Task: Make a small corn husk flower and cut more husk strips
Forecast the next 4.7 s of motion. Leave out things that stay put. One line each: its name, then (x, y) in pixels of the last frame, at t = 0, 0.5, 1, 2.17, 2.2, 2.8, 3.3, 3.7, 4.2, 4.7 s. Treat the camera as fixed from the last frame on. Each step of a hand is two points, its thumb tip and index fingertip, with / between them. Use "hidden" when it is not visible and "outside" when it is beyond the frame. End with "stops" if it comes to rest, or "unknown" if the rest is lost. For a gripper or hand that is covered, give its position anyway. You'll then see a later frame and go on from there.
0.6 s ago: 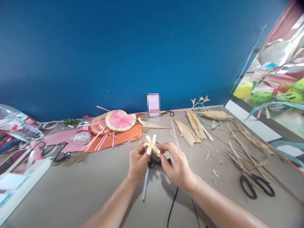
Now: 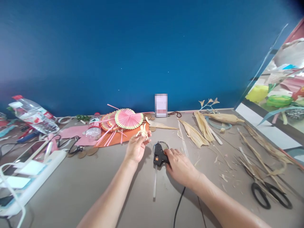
small corn husk flower: (143, 132) (151, 135) (152, 136) stops
black hot glue gun: (160, 156) (177, 144) (172, 151) stops
left hand: (146, 135)/(145, 135) (153, 138)/(153, 139) (155, 139)/(153, 142) (155, 140)/(155, 143) (156, 140)/(156, 143) (155, 140)/(156, 142) (156, 140)/(156, 143) (155, 140)/(155, 143) (154, 140)/(154, 141) (155, 141)/(155, 143)
right hand: (170, 162)/(165, 156) (174, 151)/(174, 151) (169, 158)/(172, 158) (169, 157)/(175, 159) stops

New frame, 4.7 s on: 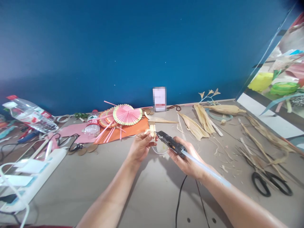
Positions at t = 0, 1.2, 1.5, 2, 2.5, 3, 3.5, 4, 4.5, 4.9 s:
small corn husk flower: (152, 131) (150, 130) (156, 134) (158, 137) (160, 139) (162, 143) (160, 140) (157, 136) (160, 141) (161, 141)
black hot glue gun: (171, 143) (160, 141) (159, 145) stops
left hand: (154, 135)/(154, 138) (152, 133)/(154, 134) (157, 138)/(160, 141) (160, 141)/(161, 147) (160, 142)/(162, 147) (161, 146)/(161, 150) (160, 142)/(162, 148) (159, 139)/(162, 143) (161, 145)/(163, 149) (162, 145)/(162, 150)
right hand: (169, 151)/(175, 153) (170, 140)/(167, 133) (162, 136)/(160, 136) (162, 140)/(161, 141) (162, 142)/(161, 142) (162, 145)/(162, 142) (162, 142)/(161, 140) (163, 141)/(163, 141) (168, 139)/(166, 131) (164, 144)/(164, 136)

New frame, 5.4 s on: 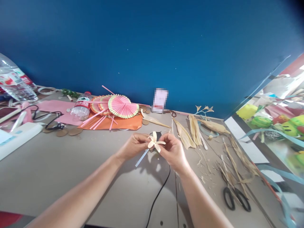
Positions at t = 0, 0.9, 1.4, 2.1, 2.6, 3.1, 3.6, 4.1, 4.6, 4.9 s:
left hand: (155, 145)/(154, 150) (155, 148)/(159, 149) (157, 146)/(159, 150) (156, 148)/(158, 150) (156, 143)/(160, 143) (155, 143)/(153, 142) (155, 141)/(156, 141) (155, 144)/(157, 143) stops

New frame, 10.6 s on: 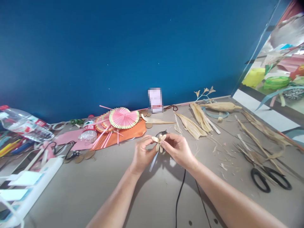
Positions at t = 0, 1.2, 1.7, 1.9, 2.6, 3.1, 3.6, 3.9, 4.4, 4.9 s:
small corn husk flower: (159, 142) (159, 141) (159, 140) (159, 141) (160, 141) (160, 141) (152, 137) (155, 139) (144, 132) (143, 132)
left hand: (160, 144)/(159, 147) (161, 145)/(163, 148) (161, 144)/(162, 145) (160, 144)/(162, 147) (160, 144)/(163, 144) (161, 144)/(163, 146) (154, 140)/(157, 138) (155, 142)/(159, 140) (147, 135)/(149, 136) (145, 133)/(146, 133)
right hand: (161, 142)/(161, 145) (161, 141)/(161, 143) (160, 145)/(163, 143) (161, 144)/(163, 142) (161, 144)/(163, 142) (161, 144)/(164, 142) (161, 144)/(161, 142) (160, 145)/(160, 145) (167, 138)/(167, 137) (165, 150)/(159, 147)

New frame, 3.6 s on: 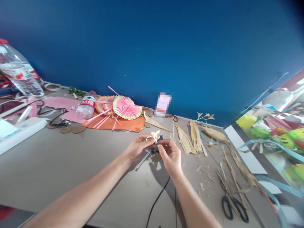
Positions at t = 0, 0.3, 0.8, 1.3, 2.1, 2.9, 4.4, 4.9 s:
small corn husk flower: (154, 137) (155, 139) (148, 130) (145, 129) (146, 129) (149, 131) stops
black hot glue gun: (157, 147) (157, 147) (157, 147) (157, 145) (157, 146) (165, 145) stops
left hand: (155, 140)/(158, 139) (156, 142)/(159, 142) (150, 133)/(151, 134) (147, 131)/(147, 131) (148, 132)/(148, 133) (150, 134)/(151, 136) (151, 135)/(151, 138) (150, 136)/(148, 138)
right hand: (159, 146)/(159, 145) (158, 146)/(156, 147) (165, 142)/(164, 142) (158, 153)/(153, 148) (161, 152)/(165, 147) (159, 150)/(160, 151) (160, 150)/(162, 154) (161, 149)/(163, 160)

